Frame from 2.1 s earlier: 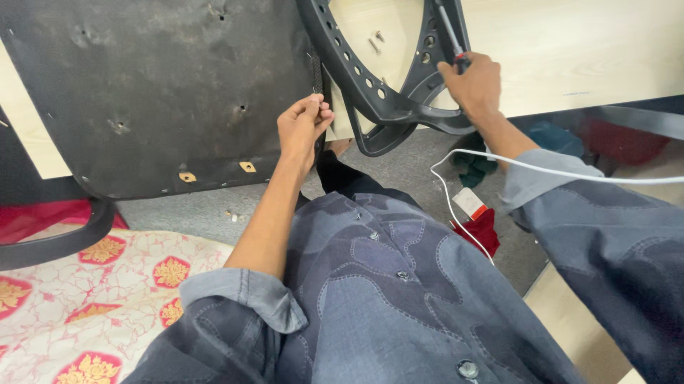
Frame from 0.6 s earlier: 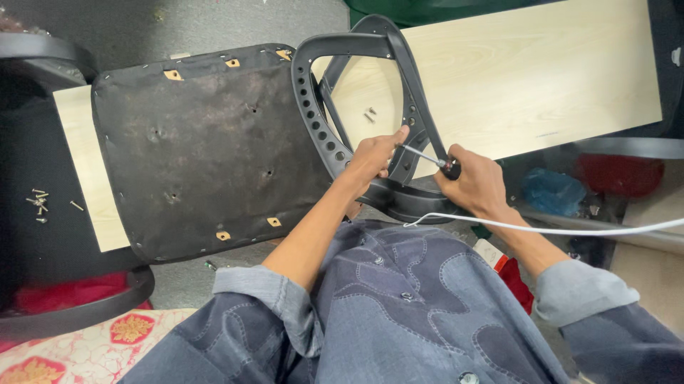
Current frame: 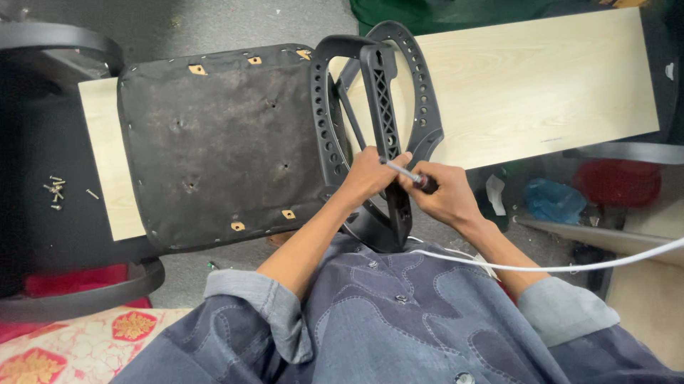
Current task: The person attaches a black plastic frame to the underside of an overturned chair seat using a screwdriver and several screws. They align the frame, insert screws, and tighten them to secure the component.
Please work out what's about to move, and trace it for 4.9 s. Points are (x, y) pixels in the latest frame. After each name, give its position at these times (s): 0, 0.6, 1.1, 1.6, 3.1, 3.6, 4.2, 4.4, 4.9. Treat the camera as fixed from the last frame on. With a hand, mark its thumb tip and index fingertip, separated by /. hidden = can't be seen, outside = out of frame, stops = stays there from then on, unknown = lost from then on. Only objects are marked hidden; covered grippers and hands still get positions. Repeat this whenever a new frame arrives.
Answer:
screwdriver with black and red handle: (416, 178) (384, 130) (384, 158) (362, 160) (433, 117) (428, 104) (409, 127) (405, 134) (394, 141)
black plastic armrest frame: (366, 133) (344, 168) (334, 175) (336, 184) (445, 110) (445, 106) (461, 122) (461, 127) (456, 129)
black plastic armrest frame: (393, 101) (393, 101) (393, 101) (393, 101) (369, 112) (364, 126) (345, 153) (332, 165) (286, 185)
left hand: (405, 159)/(391, 167) (335, 212)/(323, 205) (322, 228)/(311, 221) (322, 237)/(313, 230) (372, 160)/(348, 169) (351, 161)/(342, 165) (325, 199)/(324, 200) (308, 208)/(301, 210) (271, 237)/(273, 238)
right hand: (402, 180)/(416, 184) (362, 119)/(364, 142) (360, 151)/(375, 172) (330, 166)/(346, 177) (414, 141)/(436, 123) (414, 130)/(435, 114) (408, 145)/(422, 128) (406, 150)/(417, 137) (386, 152)/(393, 152)

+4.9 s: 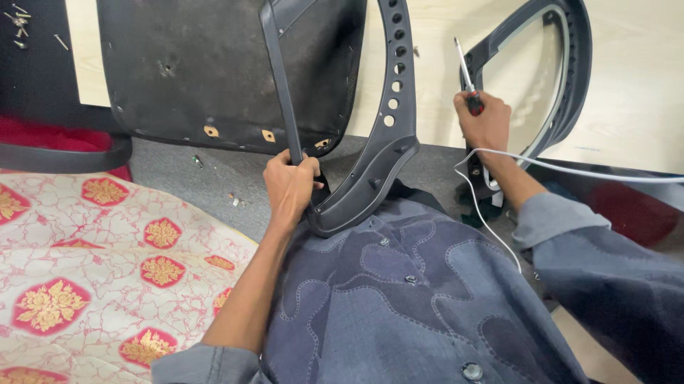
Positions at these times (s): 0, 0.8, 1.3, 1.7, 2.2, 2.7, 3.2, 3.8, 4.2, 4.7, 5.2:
screwdriver with black and red handle: (470, 87) (404, 185) (408, 213) (396, 203) (357, 166) (346, 147) (344, 140) (335, 139) (331, 148) (320, 152) (337, 142)
black plastic armrest frame: (524, 91) (547, 91) stops
black plastic armrest frame: (342, 107) (295, 210) (295, 277) (283, 227) (273, 181) (257, 159) (250, 153) (255, 151) (252, 156) (248, 159) (260, 155)
left hand: (314, 163)/(313, 164) (334, 211)/(336, 216) (317, 254)/(330, 243) (269, 202)/(296, 194) (274, 165)/(298, 165) (292, 149)/(298, 151) (293, 152)/(297, 172) (294, 146)/(308, 167) (248, 140)/(245, 167) (258, 141)/(265, 168) (270, 136)/(279, 160)
right hand: (458, 98)/(462, 100) (391, 193)/(410, 217) (401, 228)/(386, 226) (383, 236)/(375, 206) (342, 191)/(357, 177) (342, 166)/(347, 156) (342, 158)/(344, 149) (328, 171)/(341, 141) (323, 178)/(337, 149) (324, 180)/(330, 152) (336, 171)/(342, 143)

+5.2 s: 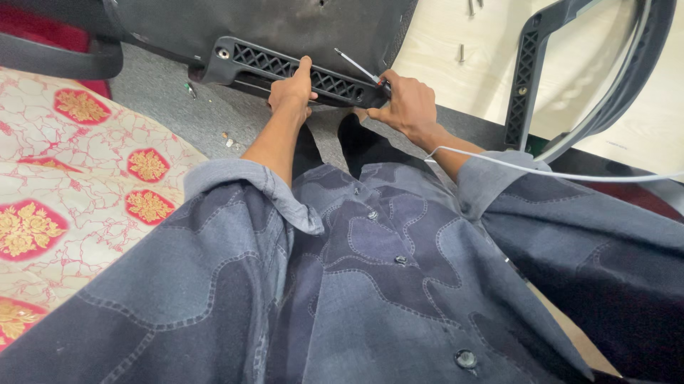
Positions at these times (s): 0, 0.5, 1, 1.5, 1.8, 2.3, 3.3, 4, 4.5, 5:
screwdriver with black and red handle: (378, 81) (383, 81) (407, 76) (386, 98) (383, 94) (389, 88) (394, 79) (391, 126) stops
black plastic armrest frame: (289, 78) (294, 77) (291, 84) (293, 82) (293, 81) (302, 85) stops
small metal screw: hidden hidden hidden hidden (367, 113) (370, 108) (373, 98) stops
left hand: (307, 57)/(306, 90) (312, 55)/(313, 91) (337, 123)/(347, 117) (361, 110)/(364, 98) (363, 102)/(374, 94) (358, 97)/(359, 114) (356, 97)/(357, 116) (358, 90)/(357, 110) stops
right hand: (370, 112)/(383, 84) (375, 110)/(386, 83) (392, 89)/(400, 94) (365, 125)/(372, 118) (367, 115)/(373, 110) (373, 108)/(383, 107) (381, 97)/(389, 98) (390, 127)/(390, 143) (391, 125)/(389, 141) (399, 109)/(378, 114)

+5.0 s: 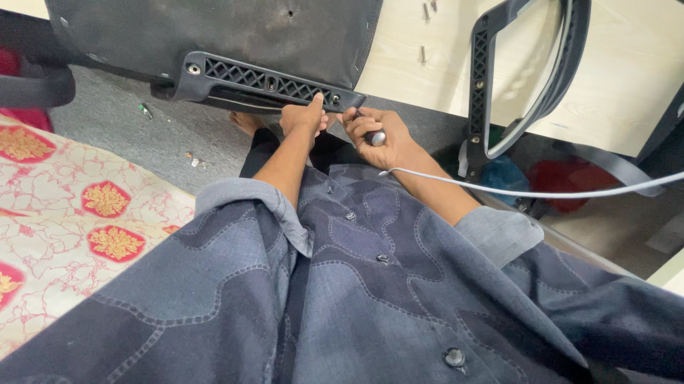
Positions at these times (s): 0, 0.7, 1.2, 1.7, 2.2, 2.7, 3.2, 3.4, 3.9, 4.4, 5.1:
screwdriver with black and red handle: (359, 122) (354, 110) (351, 117) (344, 114) (350, 125) (350, 116) (353, 120) (356, 119) (362, 117) (356, 119) (349, 120)
left hand: (321, 95)/(322, 113) (323, 94)/(323, 112) (320, 94)/(319, 112) (320, 94)/(313, 111) (323, 97)/(312, 113) (324, 99)/(308, 113) (324, 100)/(316, 117) (325, 100)/(315, 117) (325, 100)/(316, 117) (325, 99)/(315, 115) (326, 100)/(312, 113)
right hand: (362, 107)/(342, 113) (357, 118)/(363, 127) (361, 113)/(347, 122) (349, 128)/(349, 117) (357, 119)/(346, 139) (345, 125)/(368, 127) (357, 115)/(370, 140) (367, 111)/(364, 114) (361, 129)/(371, 116) (357, 114)/(362, 135) (354, 120)/(368, 146)

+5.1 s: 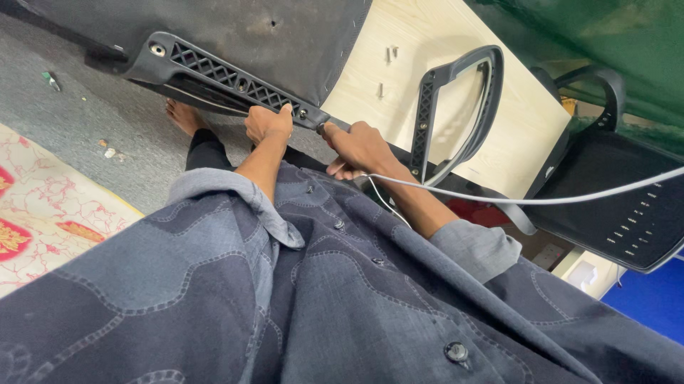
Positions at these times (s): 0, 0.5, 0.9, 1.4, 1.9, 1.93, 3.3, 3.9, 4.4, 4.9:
right hand: (327, 129)/(335, 156) (332, 136)/(339, 142) (323, 134)/(339, 147) (330, 128)/(330, 144) (336, 139)/(340, 136) (334, 136)/(338, 138) (328, 141)/(329, 148) (323, 144)/(332, 126) (334, 114)/(322, 121) (332, 142)/(334, 136)

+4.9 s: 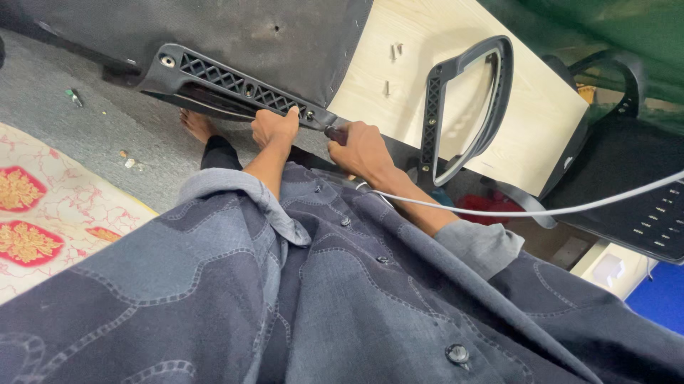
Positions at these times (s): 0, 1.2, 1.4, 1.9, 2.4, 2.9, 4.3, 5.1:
screwdriver with black and red handle: (330, 131) (354, 136) (351, 133) (352, 129) (351, 127) (351, 127) (368, 112) (337, 136)
black plastic armrest frame: (238, 91) (241, 89) (246, 85) (235, 79) (235, 78) (239, 79) (252, 80) (252, 80)
small metal screw: (310, 114) (313, 110) (313, 110) (312, 109) (311, 108) (310, 106) (286, 111) (290, 106)
left hand: (295, 107)/(280, 121) (307, 125)/(296, 117) (309, 125)/(313, 102) (298, 113)/(306, 104) (303, 113)/(307, 103) (305, 116)/(309, 108) (282, 111)/(280, 107) (284, 101)/(285, 102)
right hand: (336, 144)/(338, 138) (363, 140)/(360, 155) (360, 140)/(361, 157) (362, 135)/(361, 154) (360, 134)/(361, 155) (359, 134)/(357, 153) (350, 118)/(346, 134) (342, 117)/(328, 122)

